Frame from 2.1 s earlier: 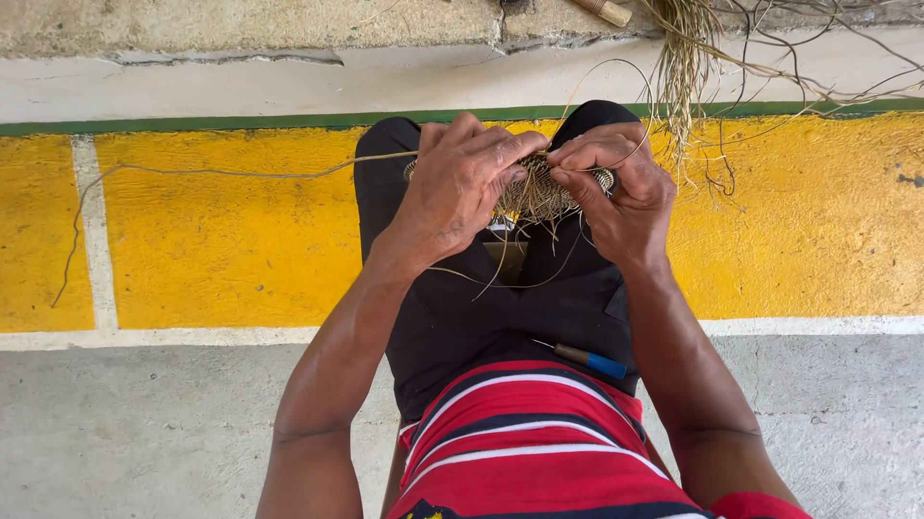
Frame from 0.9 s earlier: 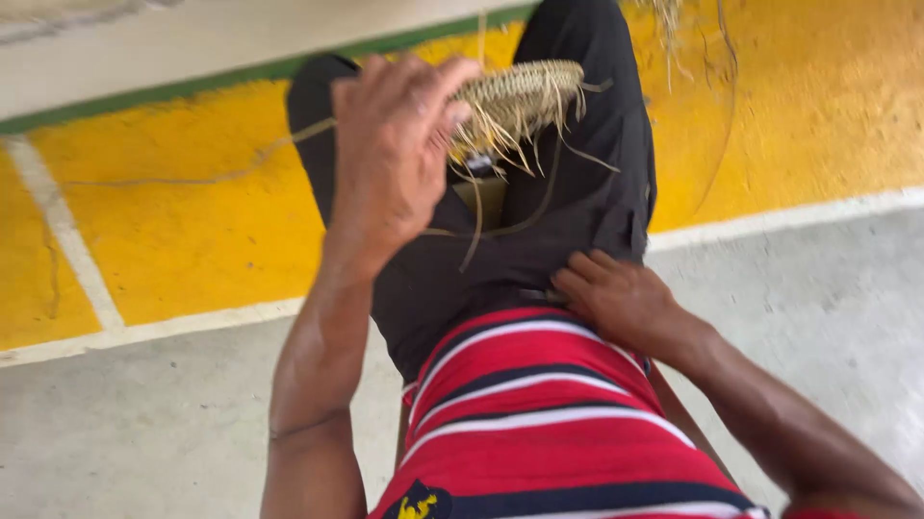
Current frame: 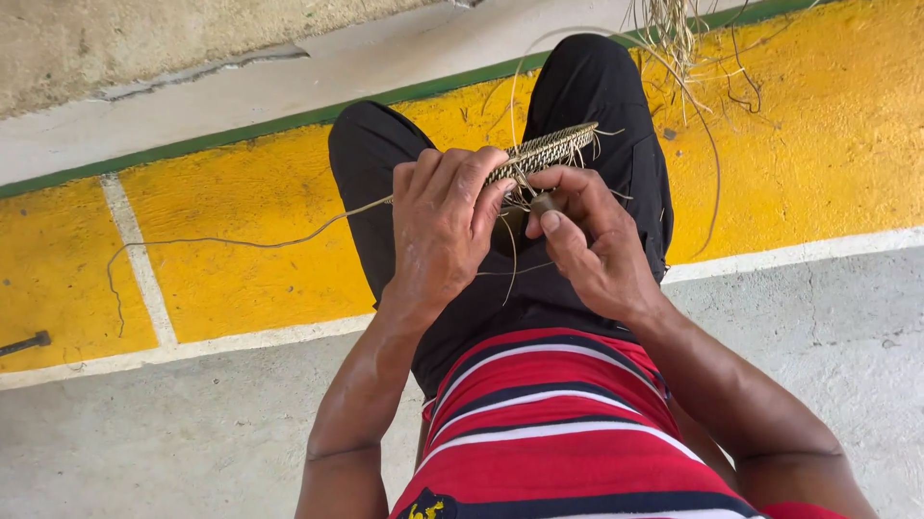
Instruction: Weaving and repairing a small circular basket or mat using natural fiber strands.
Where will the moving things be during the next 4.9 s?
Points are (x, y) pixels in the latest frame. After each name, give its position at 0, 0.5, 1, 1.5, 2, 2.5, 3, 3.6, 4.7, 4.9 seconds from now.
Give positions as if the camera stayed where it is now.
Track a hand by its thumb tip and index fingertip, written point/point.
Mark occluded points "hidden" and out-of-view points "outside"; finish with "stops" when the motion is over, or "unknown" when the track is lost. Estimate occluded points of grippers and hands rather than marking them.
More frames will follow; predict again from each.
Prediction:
small round woven fiber basket: (508, 164) (503, 166) (492, 159) (481, 146) (482, 156) (481, 151) (484, 146) (481, 154) (480, 143) (479, 140)
blue-handled awl: (549, 216) (543, 227) (536, 219) (525, 204) (518, 208) (524, 216) (513, 200) (507, 208) (508, 215) (504, 208)
left hand: (509, 184)/(501, 154) (511, 190)/(506, 159) (510, 199)/(507, 169) (484, 179)/(471, 150) (482, 191)/(479, 155) (480, 188)/(476, 150) (482, 189)/(476, 151) (479, 191)/(475, 152) (471, 189)/(467, 150) (471, 189)/(468, 151)
right hand: (549, 216)/(538, 180) (549, 224)/(533, 190) (543, 219)/(530, 191) (527, 211)/(507, 167) (522, 205)/(507, 184) (515, 215)/(502, 187) (519, 205)/(500, 181) (511, 202)/(495, 184) (494, 220)/(476, 181) (494, 211)/(482, 183)

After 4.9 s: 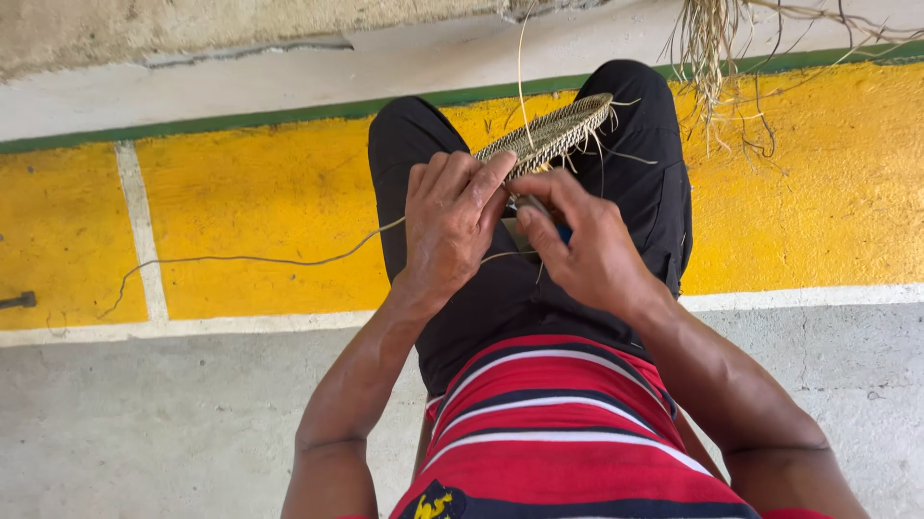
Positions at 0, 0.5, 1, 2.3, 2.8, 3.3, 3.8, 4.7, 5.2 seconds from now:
small round woven fiber basket: (523, 147) (525, 147) (525, 148) (540, 192) (521, 179) (534, 174) (533, 163) (521, 152) (521, 154)
blue-handled awl: (543, 215) (548, 215) (546, 216) (602, 331) stops
left hand: (507, 194)/(512, 156) (507, 191)/(502, 154) (505, 190)/(506, 150) (510, 220)/(517, 187) (525, 215)/(524, 185) (544, 153)/(543, 128) (548, 133)/(550, 123) (525, 116)/(553, 88) (525, 127)/(557, 88)
right hand: (528, 218)/(519, 189) (530, 220)/(517, 182) (529, 215)/(515, 182) (612, 309)/(616, 290) (561, 211)/(565, 187) (574, 141)/(564, 134) (590, 36)/(583, 82) (583, 117)/(596, 107) (575, 111)/(597, 108)

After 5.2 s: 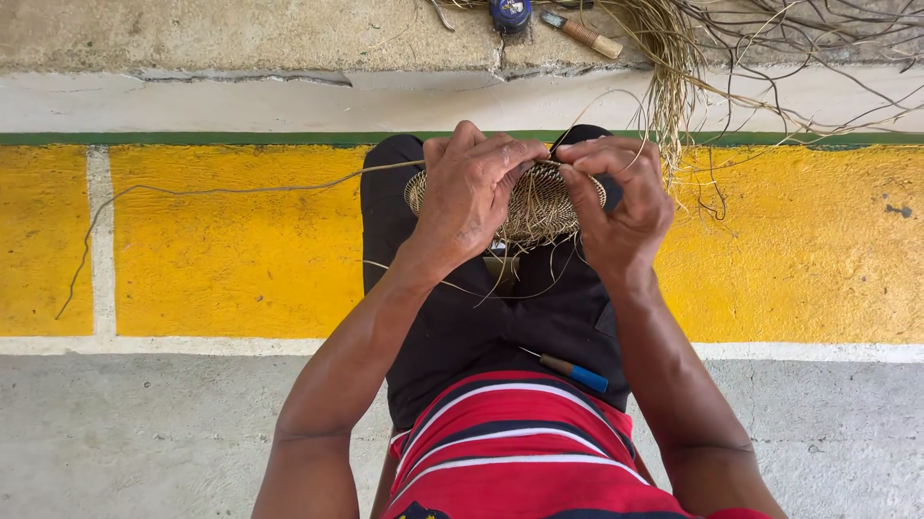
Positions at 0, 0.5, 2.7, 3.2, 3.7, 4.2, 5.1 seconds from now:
small round woven fiber basket: (508, 199) (515, 211) (525, 207) (512, 206) (506, 206) (504, 214) (504, 215)
left hand: (511, 177)/(542, 146) (512, 192)/(540, 172) (514, 170)/(521, 148) (511, 172)/(519, 162) (515, 181)/(523, 162) (508, 205)/(526, 171) (505, 216)/(528, 178)
right hand: (558, 167)/(578, 165) (558, 180)/(557, 167) unknown

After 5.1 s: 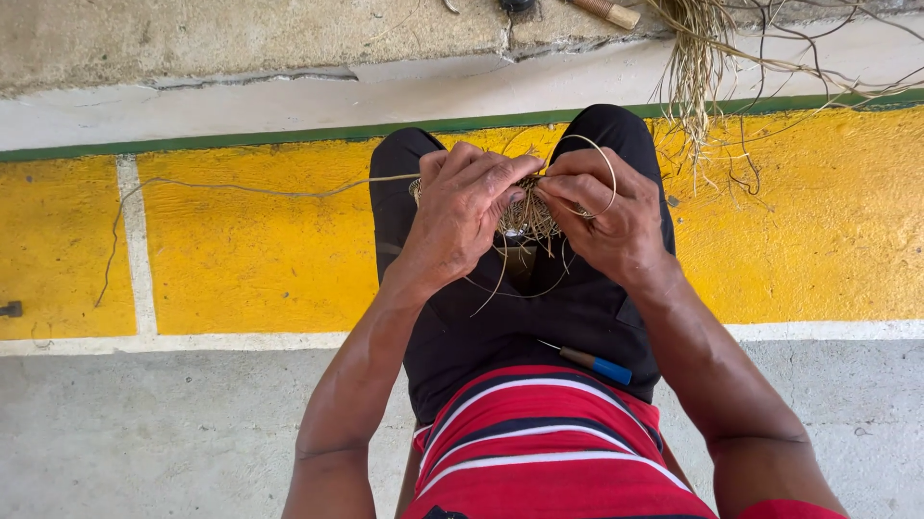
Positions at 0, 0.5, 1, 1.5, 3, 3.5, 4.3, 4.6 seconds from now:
small round woven fiber basket: (514, 199) (516, 196) (512, 169) (517, 178) (510, 191) (509, 195) (524, 185) (517, 190)
blue-handled awl: (592, 362) (592, 362) (592, 362) (592, 362) (592, 362) (592, 362) (625, 297) (588, 237)
left hand: (515, 199)/(536, 159) (530, 184)/(543, 147) (524, 120)/(537, 94) (522, 142)/(531, 86) (523, 172)/(534, 122) (522, 183)/(526, 149) (534, 181)/(527, 150) (534, 189)/(523, 162)
right hand: (540, 194)/(550, 183) (548, 176)/(559, 167) (612, 137)/(629, 135) (562, 146)/(575, 143) (556, 171)/(561, 162) (566, 191)/(570, 177) (604, 333)/(592, 300) (574, 236)/(573, 200)

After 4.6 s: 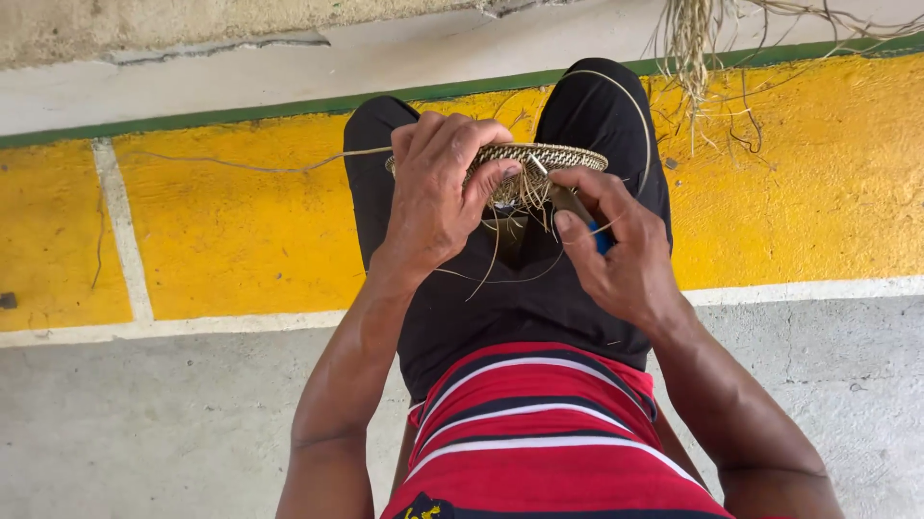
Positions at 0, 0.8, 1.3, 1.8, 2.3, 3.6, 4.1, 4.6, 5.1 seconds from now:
small round woven fiber basket: (500, 170) (500, 172) (518, 161) (510, 170) (509, 173) (495, 230) (501, 191) (500, 181) (505, 190)
blue-handled awl: (577, 216) (557, 195) (554, 321) stops
left hand: (519, 168)/(505, 138) (521, 169)/(512, 141) (528, 128)/(517, 96) (528, 112)/(544, 76) (529, 127)/(551, 91) (523, 265)/(514, 227) (526, 153)/(524, 143) (519, 162)/(545, 140) (524, 169)/(544, 162)
right hand: (563, 217)/(561, 177) (551, 204)/(550, 166) (599, 275)/(593, 255) outside (580, 134)/(599, 127) (547, 208)/(540, 204) (528, 104)/(560, 111) (547, 130)/(588, 143) outside/(502, 0)

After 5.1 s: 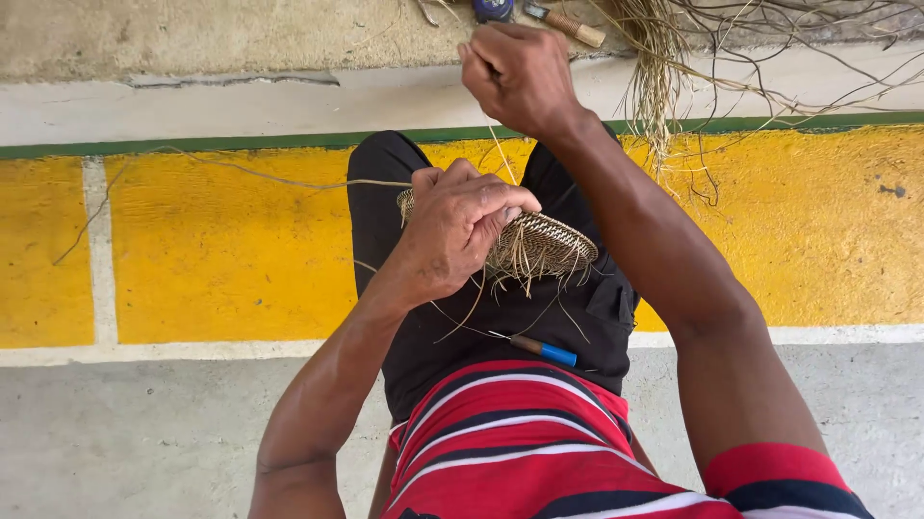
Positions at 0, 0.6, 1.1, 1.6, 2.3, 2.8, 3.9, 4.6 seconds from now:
left hand: (517, 213)/(536, 209) (504, 203)/(516, 195) (502, 205)/(525, 192) (504, 211)/(525, 189) (513, 218)/(531, 209) (515, 208)/(532, 199) (506, 192)/(522, 180) (503, 219)/(516, 210)
right hand: (472, 46)/(502, 71) (612, 175)/(612, 183) (556, 210)/(566, 196) (529, 223)/(534, 215) (576, 98)/(564, 101) (526, 79)/(549, 112) (540, 197)/(546, 183) (540, 214)/(526, 193)

